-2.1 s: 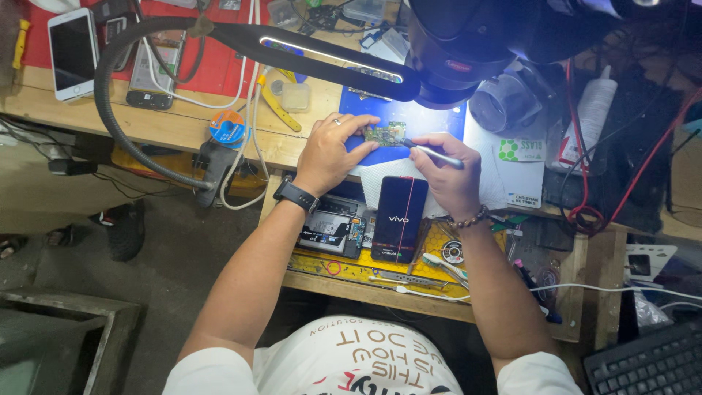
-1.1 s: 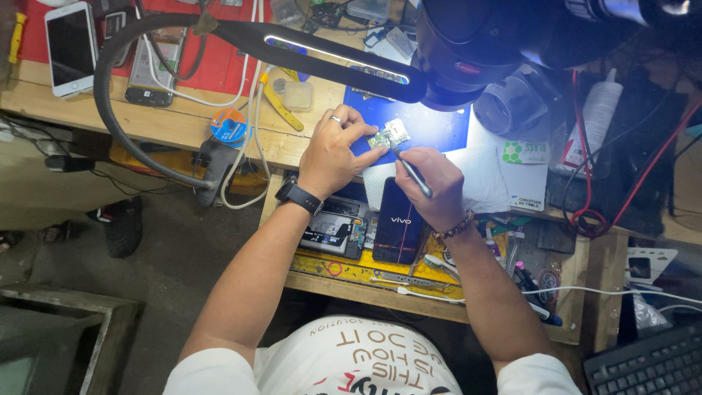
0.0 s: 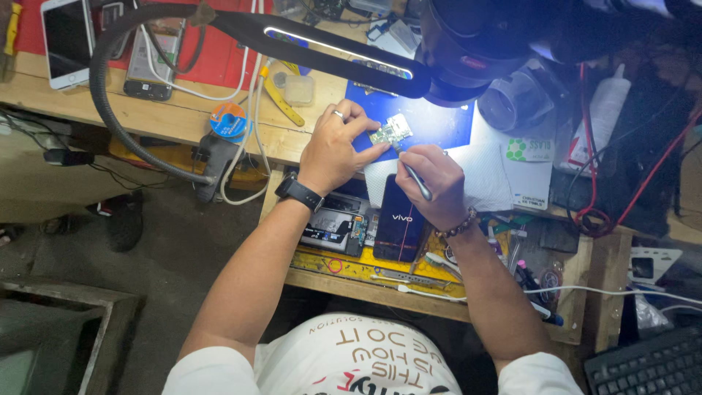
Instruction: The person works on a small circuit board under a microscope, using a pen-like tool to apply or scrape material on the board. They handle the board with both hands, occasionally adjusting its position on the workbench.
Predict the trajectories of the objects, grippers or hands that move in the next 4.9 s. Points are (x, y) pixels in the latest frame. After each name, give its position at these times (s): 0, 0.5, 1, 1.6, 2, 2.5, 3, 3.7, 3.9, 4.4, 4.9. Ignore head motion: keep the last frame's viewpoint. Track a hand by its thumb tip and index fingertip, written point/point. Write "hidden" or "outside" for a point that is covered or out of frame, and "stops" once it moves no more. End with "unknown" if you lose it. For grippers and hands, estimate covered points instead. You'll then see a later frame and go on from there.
pen-like metal scraping tool: (415, 177) (416, 178) (416, 176) (441, 150) (448, 143) (453, 139) (453, 138) (451, 138) (452, 137) (451, 146) (443, 146)
left hand: (385, 147)/(376, 130) (386, 146)/(374, 129) (386, 146)/(375, 128) (380, 145)/(378, 124) (376, 139)/(377, 118) (376, 142)/(380, 117) (373, 143)/(379, 112) (366, 141)/(374, 114) stops
right hand: (399, 164)/(404, 157) (399, 162)/(404, 157) (400, 162)/(404, 155) (425, 145)/(431, 139) (432, 143)/(437, 131) (447, 139)/(447, 132) (447, 139)/(446, 133) (447, 137)/(449, 131) (449, 137)/(449, 130) (439, 143)/(441, 137) (426, 145)/(430, 135)

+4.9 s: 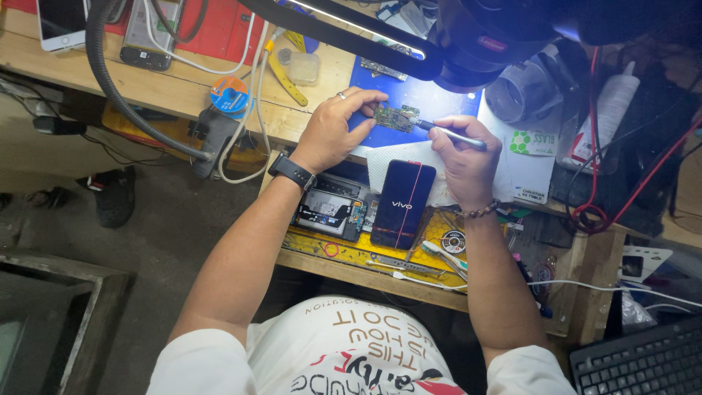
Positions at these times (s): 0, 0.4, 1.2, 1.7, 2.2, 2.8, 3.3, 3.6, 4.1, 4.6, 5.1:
pen-like metal scraping tool: (450, 134) (449, 134) (447, 134) (447, 133) (447, 134) (447, 135) (437, 149) (434, 152) stops
right hand: (432, 132)/(437, 122) (433, 134)/(437, 123) (430, 132)/(433, 122) (430, 132)/(433, 122) (430, 132)/(433, 122) (431, 132)/(433, 123) (422, 138)/(430, 136) (418, 142)/(428, 140) stops

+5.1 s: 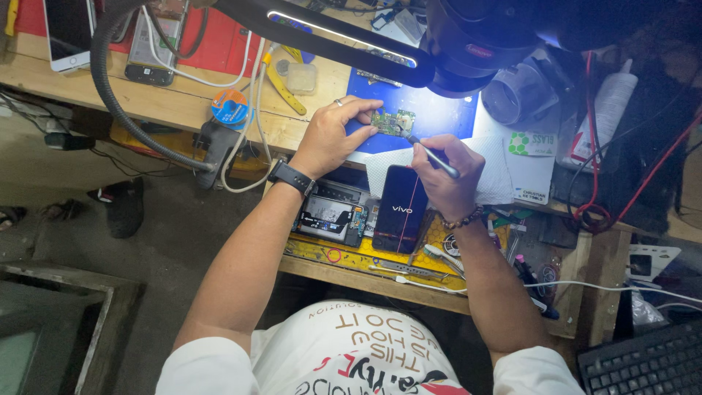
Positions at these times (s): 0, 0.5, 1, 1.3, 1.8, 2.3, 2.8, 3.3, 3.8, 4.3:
small green circuit board: (393, 123) (391, 126) (392, 125) (393, 125) (392, 125) (392, 125) (392, 124) (394, 124) (397, 118) (424, 118)
pen-like metal scraping tool: (432, 156) (450, 142) (445, 140) (444, 141) (442, 142) (444, 142) (444, 141) (445, 142) (462, 139) (470, 149)
left hand: (373, 132)/(381, 102) (373, 132)/(379, 105) (373, 131)/(381, 103) (373, 132)/(381, 102) (373, 132)/(380, 104) (373, 132)/(380, 104) (372, 131)/(380, 103) (372, 132)/(380, 104) (384, 134)/(381, 103) (402, 127)/(397, 107)
right hand: (417, 143)/(425, 143) (443, 134)/(447, 137) (427, 141)/(430, 130) (425, 141)/(428, 130) (424, 142)/(426, 132) (425, 141)/(428, 131) (427, 141)/(428, 130) (430, 139)/(432, 131) (454, 134)/(457, 135) (463, 146)/(469, 145)

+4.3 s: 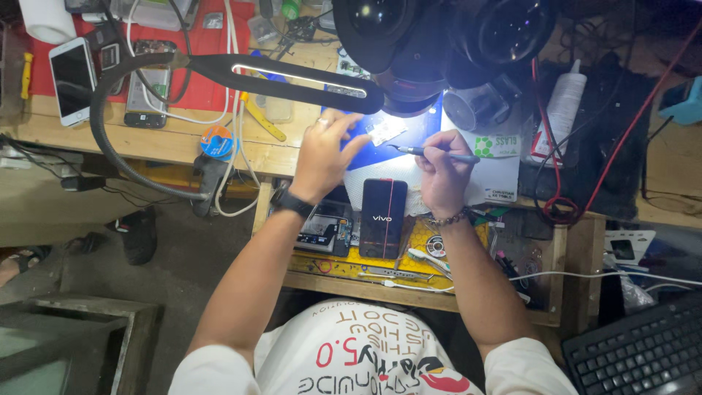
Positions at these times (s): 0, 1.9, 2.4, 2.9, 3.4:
small green circuit board: (386, 131) (381, 129) (340, 150) stops
pen-like metal scraping tool: (434, 153) hidden (352, 148) (377, 152) (360, 152)
left hand: (368, 140)/(362, 124) outside (317, 261)/(312, 257) (326, 266)/(312, 272) (327, 263)/(312, 269)
right hand: (428, 150)/(433, 149) (373, 140)/(392, 126) (337, 167)/(344, 133) (382, 153)/(369, 147) (375, 162)/(356, 160)

